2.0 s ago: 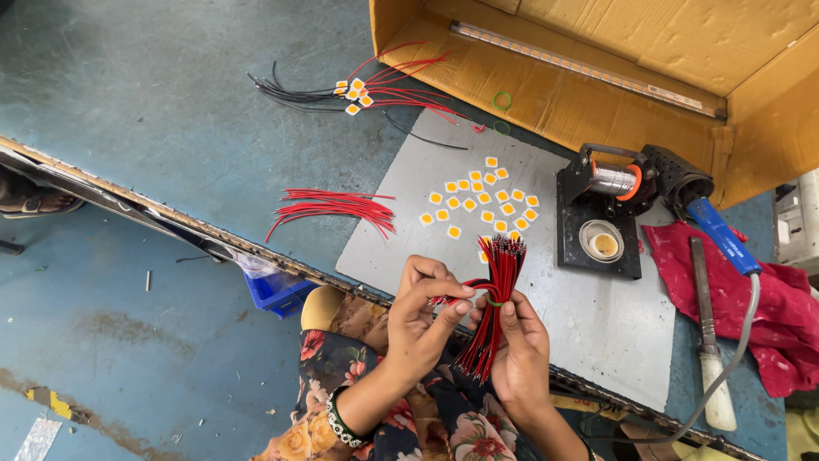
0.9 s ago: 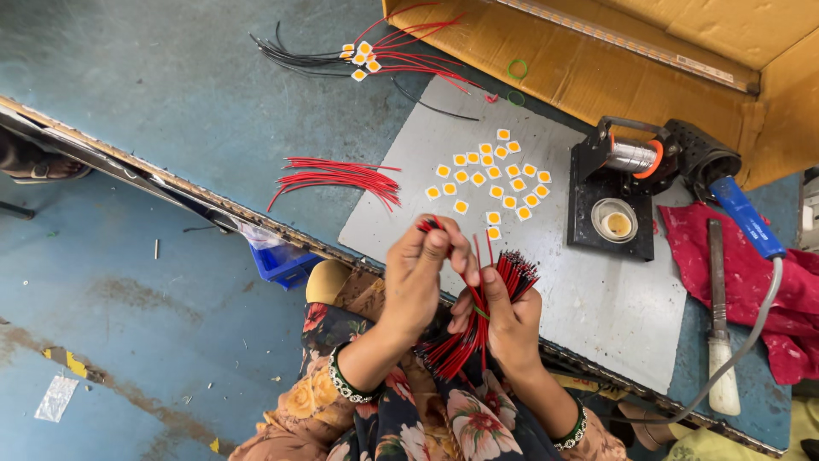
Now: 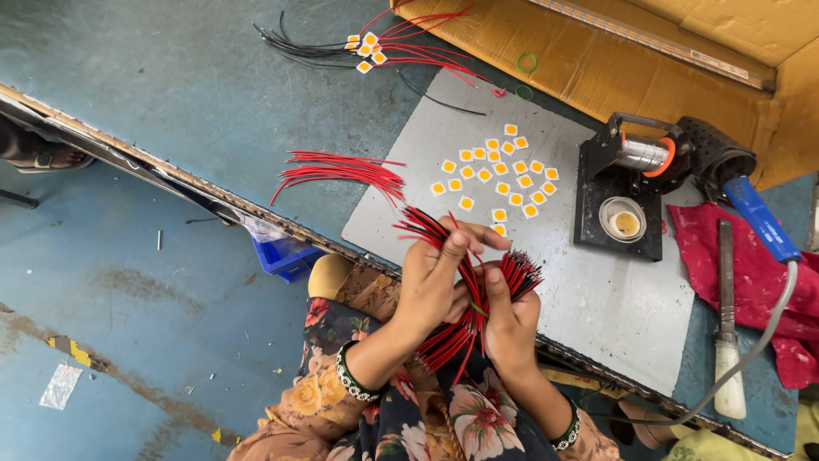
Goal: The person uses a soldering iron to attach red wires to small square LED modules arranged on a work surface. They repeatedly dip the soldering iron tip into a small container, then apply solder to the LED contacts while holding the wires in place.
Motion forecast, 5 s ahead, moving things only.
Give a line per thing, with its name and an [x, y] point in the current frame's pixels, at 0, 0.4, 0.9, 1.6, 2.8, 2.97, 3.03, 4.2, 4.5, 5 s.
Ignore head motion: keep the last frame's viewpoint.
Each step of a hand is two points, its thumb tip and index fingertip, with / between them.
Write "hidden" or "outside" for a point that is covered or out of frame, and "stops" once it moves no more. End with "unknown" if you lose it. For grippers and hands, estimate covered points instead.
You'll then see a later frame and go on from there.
banded bundle of red and black wires: [480, 315] [466, 319] [497, 312] [491, 95] [535, 34] stops
small bunch of red wires: [456, 254] [448, 270] [317, 205] [364, 290] [436, 311] [440, 315] [441, 315] [428, 312] stops
small bunch of black wires: hidden hidden hidden hidden [450, 268] [459, 279] [460, 280] [439, 285] [439, 288] [452, 305]
left hand: [457, 230]/[472, 250] [432, 236]/[441, 226] [296, 184]/[330, 198] [348, 244]/[365, 261] [457, 286]/[480, 304] [465, 295]/[485, 317] [464, 296]/[485, 319] [449, 288]/[466, 303] [449, 292]/[465, 302] [451, 297]/[465, 306]
right hand: [495, 271]/[471, 275] [490, 278]/[474, 292] [543, 267]/[490, 263] [504, 113]/[499, 84] [477, 272]/[469, 272] [471, 280]/[465, 278] [471, 282]/[465, 279] [480, 285]/[479, 279] [478, 287]/[486, 275] [470, 301]/[477, 310]

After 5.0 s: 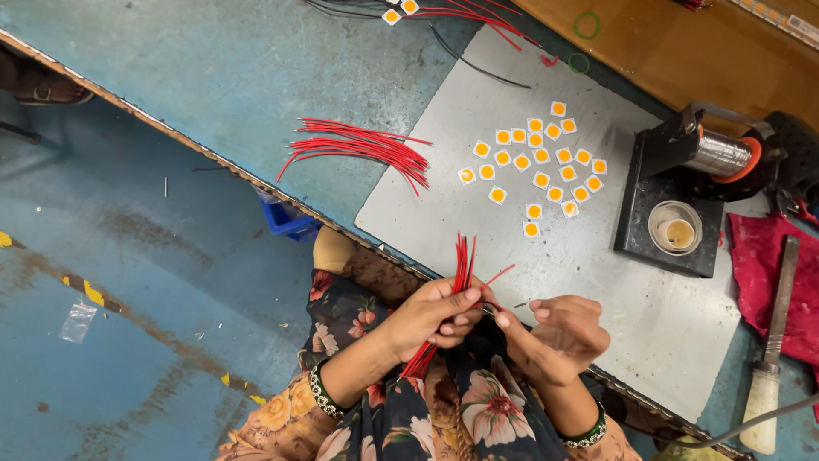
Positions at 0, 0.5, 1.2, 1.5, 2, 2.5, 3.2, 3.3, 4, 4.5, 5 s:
small bunch of black wires: [471, 302] [461, 311] [473, 294] [477, 295] [482, 293] [482, 294] [481, 292] [479, 292] [476, 287] [481, 293] [497, 278]
left hand: [470, 290]/[484, 301] [450, 267]/[461, 282] [468, 323]/[473, 344] [466, 315]/[478, 337] [472, 315]/[484, 335] [456, 290]/[477, 320] [457, 291]/[468, 300] [456, 293]/[474, 299] [459, 303]/[480, 321] [455, 285]/[468, 304] [457, 278]/[463, 299]
right hand: [492, 303]/[501, 318] [517, 303]/[524, 300] [491, 271]/[478, 266] [490, 272]/[490, 257] [479, 287]/[483, 254] [493, 290]/[501, 273] [481, 291]/[477, 274] [480, 286]/[475, 273] [477, 283]/[475, 258] [487, 288]/[484, 270] [557, 250]/[542, 251]

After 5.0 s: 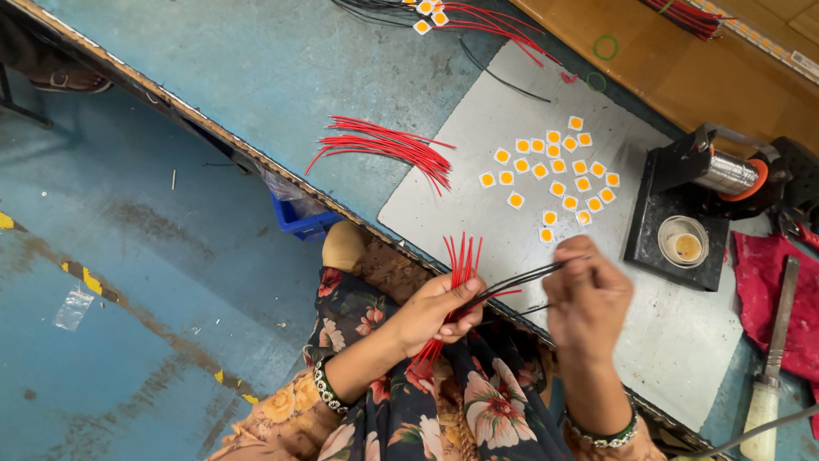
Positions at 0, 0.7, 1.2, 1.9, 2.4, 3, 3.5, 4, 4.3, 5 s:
small bunch of red wires: [448, 307] [421, 239] [471, 222] [484, 106] [472, 39] [495, 116] [517, 301] [511, 298] [485, 273] hidden
small bunch of black wires: [502, 286] [562, 223] [541, 213] [553, 110] [500, 68] [476, 60] stops
left hand: [472, 279]/[476, 300] [451, 231]/[460, 233] [520, 227]/[523, 214] [516, 122]/[515, 109] [486, 65]/[482, 49] [536, 101]/[541, 124] [550, 270]/[536, 300] [529, 273]/[544, 275] [512, 262]/[510, 282] [542, 251]/[541, 239]
right hand: [575, 258]/[560, 258] [668, 148]/[614, 172] [664, 149]/[601, 191] [684, 205]/[684, 169] [564, 266]/[587, 241] [553, 247]/[569, 234] [574, 264]/[528, 254] [564, 262]/[535, 276] [601, 274]/[652, 245] [551, 240]/[541, 247]

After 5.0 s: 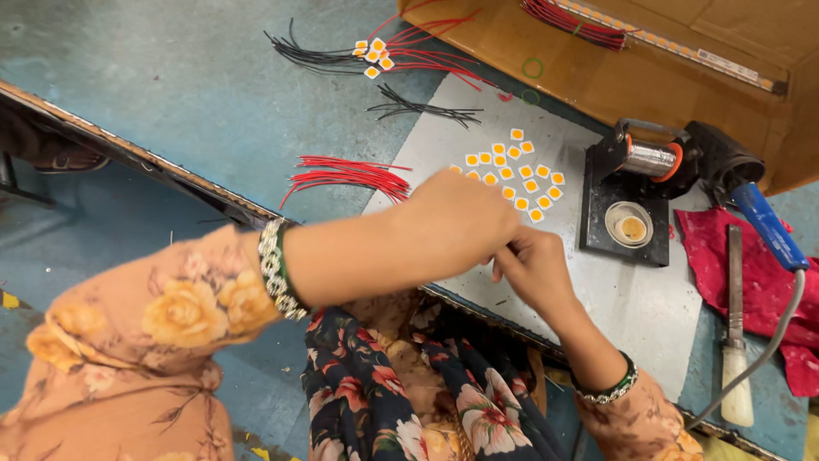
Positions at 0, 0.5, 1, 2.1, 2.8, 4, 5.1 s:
small bunch of red wires: hidden hidden hidden hidden hidden [349, 142] [349, 160]
left hand: [479, 254]/[477, 244] [499, 241]/[512, 233] [518, 237]/[520, 232] [660, 226]/[670, 219] [652, 232]/[656, 227] [348, 141]/[352, 153] [383, 154]/[381, 142]
right hand: [496, 247]/[489, 255] [484, 247]/[491, 227] [515, 249]/[520, 236] [642, 240]/[661, 227] [647, 246]/[658, 232] [544, 272]/[558, 241] [529, 266]/[536, 245]

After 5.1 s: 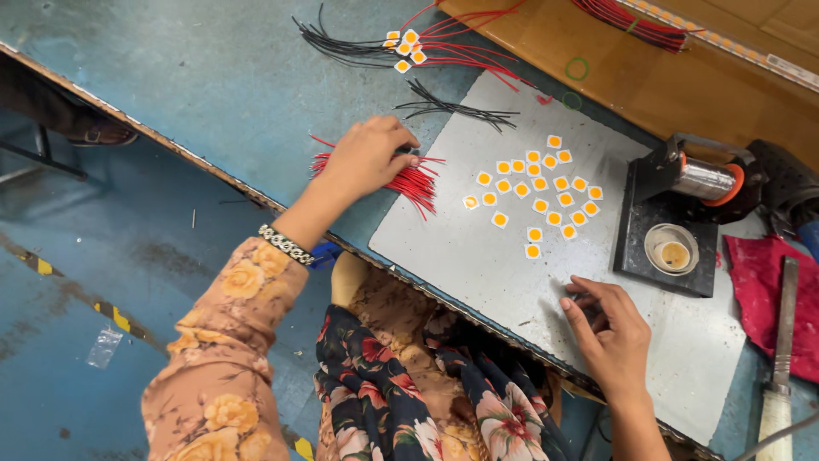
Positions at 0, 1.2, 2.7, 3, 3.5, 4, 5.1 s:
blue-handled soldering iron: [810, 236] [810, 236] [810, 236] [802, 256] outside [635, 283] [598, 277]
single red wire: hidden [661, 196] [473, 246] [469, 247] [448, 240] [452, 243] [451, 248]
left hand: [414, 162]/[413, 148] [683, 244]/[682, 242] [516, 261]/[517, 254] [513, 261]/[514, 256] [496, 255]/[502, 252] [494, 256]/[504, 254] [490, 258]/[502, 257]
right hand: [565, 300]/[576, 279] [564, 315]/[578, 292] [722, 303]/[767, 314] [786, 259]/outside outside [661, 306]/[677, 299] [616, 303]/[626, 292]

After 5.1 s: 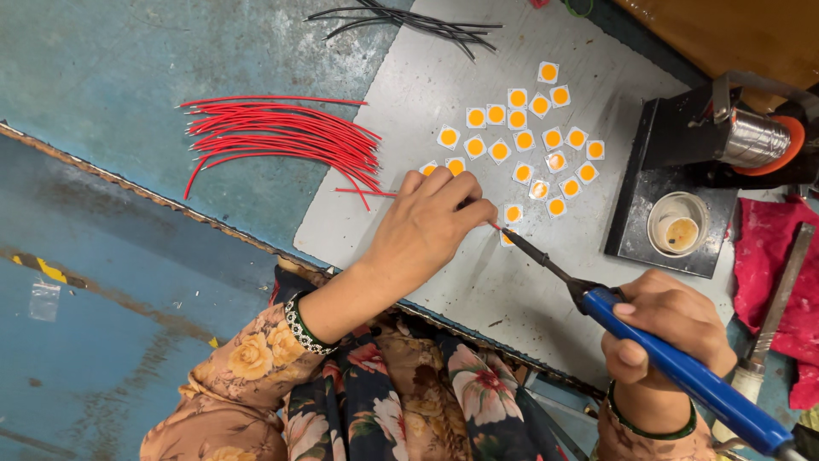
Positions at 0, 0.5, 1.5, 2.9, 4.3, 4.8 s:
blue-handled soldering iron: [617, 314] [612, 315] [645, 315] [741, 262] [581, 248] [575, 251]
single red wire: [420, 200] [419, 201] [422, 200] [410, 243] stops
single red wire: hidden hidden hidden [358, 179] [358, 136] [364, 128]
left hand: [471, 221]/[487, 218] [470, 225]/[485, 221] [475, 227]/[490, 221] [432, 191]/[437, 178] [447, 170]/[456, 166] [444, 166]/[460, 159]
right hand: [631, 341]/[647, 302] [622, 338]/[642, 306] [676, 348]/[715, 323] outside/[777, 259] [602, 284]/[627, 229] [593, 283]/[619, 226]

